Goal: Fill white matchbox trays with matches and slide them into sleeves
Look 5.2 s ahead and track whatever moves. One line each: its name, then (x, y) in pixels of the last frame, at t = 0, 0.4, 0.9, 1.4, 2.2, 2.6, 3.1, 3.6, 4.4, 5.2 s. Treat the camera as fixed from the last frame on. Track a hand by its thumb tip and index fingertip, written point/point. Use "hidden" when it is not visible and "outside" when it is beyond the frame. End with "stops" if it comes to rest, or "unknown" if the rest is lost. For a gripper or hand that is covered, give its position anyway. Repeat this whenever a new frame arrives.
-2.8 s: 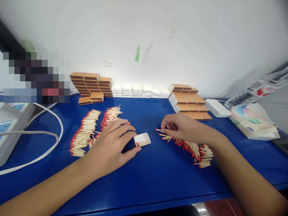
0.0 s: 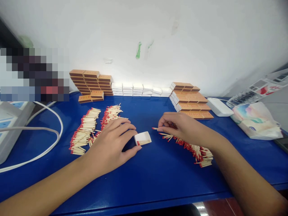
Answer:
small bunch of red-tipped matches: (157, 128) (145, 139) hidden hidden hidden hidden hidden hidden hidden hidden
small bunch of red-tipped matches: hidden hidden hidden (164, 134) (162, 130) (160, 129) (160, 127) (158, 128) (157, 130) (156, 133)
right hand: (156, 129)/(162, 132) (147, 138)/(151, 142) (148, 136)/(149, 139) (164, 134)/(168, 135) (160, 132)/(166, 134) (158, 128)/(164, 131) (160, 127)/(165, 128) (161, 127)/(165, 130) (159, 128)/(161, 129) (157, 134)/(160, 135)

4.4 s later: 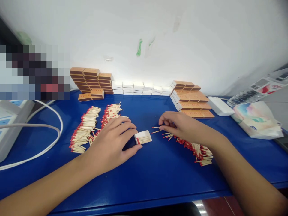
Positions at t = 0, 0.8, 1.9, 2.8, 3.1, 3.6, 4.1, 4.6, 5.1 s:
right hand: (159, 126)/(161, 128) (157, 133)/(161, 134) (155, 130)/(155, 132) (160, 126)/(166, 129) (159, 124)/(165, 127) (163, 120)/(165, 122) (164, 123)/(167, 126) (164, 126)/(167, 127) (163, 126)/(167, 127)

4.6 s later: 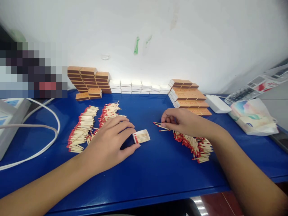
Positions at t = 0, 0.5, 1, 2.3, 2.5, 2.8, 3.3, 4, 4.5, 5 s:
small bunch of red-tipped matches: (159, 124) (159, 124) (159, 124) (158, 123) (158, 123) (157, 123) (156, 123) (143, 129) hidden hidden
small bunch of red-tipped matches: hidden hidden hidden (164, 129) (164, 129) (164, 129) (164, 129) (164, 129) (163, 129) (157, 130)
right hand: (161, 124)/(164, 126) (160, 125)/(164, 125) (161, 124)/(165, 125) (157, 123)/(163, 125) (160, 123)/(166, 124) (161, 123)/(165, 126) (158, 123)/(162, 124) (149, 127)/(151, 129) (161, 127)/(165, 126) (156, 128)/(161, 131)

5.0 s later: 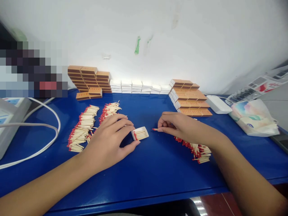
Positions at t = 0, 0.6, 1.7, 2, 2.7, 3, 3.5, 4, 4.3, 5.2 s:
small bunch of red-tipped matches: (157, 130) (143, 134) hidden hidden hidden hidden hidden hidden hidden hidden
small bunch of red-tipped matches: hidden hidden (161, 125) (143, 134) hidden hidden hidden hidden hidden hidden
small bunch of red-tipped matches: hidden hidden hidden hidden (173, 129) (172, 127) (163, 122) (162, 125) (150, 127) hidden
right hand: (156, 128)/(161, 131) (148, 129)/(149, 131) (164, 125)/(167, 127) (148, 133)/(149, 135) (173, 129)/(176, 129) (171, 129)/(174, 129) (164, 121)/(167, 123) (161, 124)/(166, 126) (150, 127)/(153, 129) (174, 130)/(180, 131)

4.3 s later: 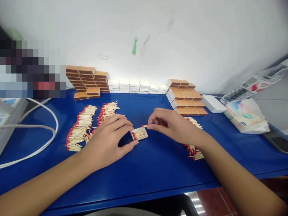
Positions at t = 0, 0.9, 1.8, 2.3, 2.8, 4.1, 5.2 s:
small bunch of red-tipped matches: hidden (170, 129) (143, 130) hidden hidden hidden hidden
small bunch of red-tipped matches: hidden hidden hidden (164, 127) (161, 125) (146, 128) hidden
right hand: (147, 126)/(150, 128) (171, 128)/(176, 130) (148, 130)/(150, 133) (159, 121)/(160, 122) (164, 124)/(167, 126) (147, 127)/(150, 130) (163, 124)/(168, 126)

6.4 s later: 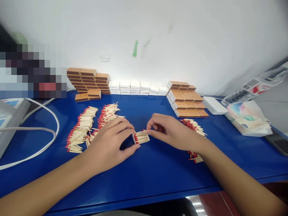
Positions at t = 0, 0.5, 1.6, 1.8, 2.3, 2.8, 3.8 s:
red-tipped match: (165, 128) (165, 128) (165, 131) (165, 130) (155, 129) hidden hidden
right hand: (146, 131)/(149, 134) (164, 123)/(175, 125) (162, 131)/(168, 130) (165, 129)/(168, 127) (157, 129)/(161, 131) (146, 136)/(148, 137) (146, 140)/(146, 141)

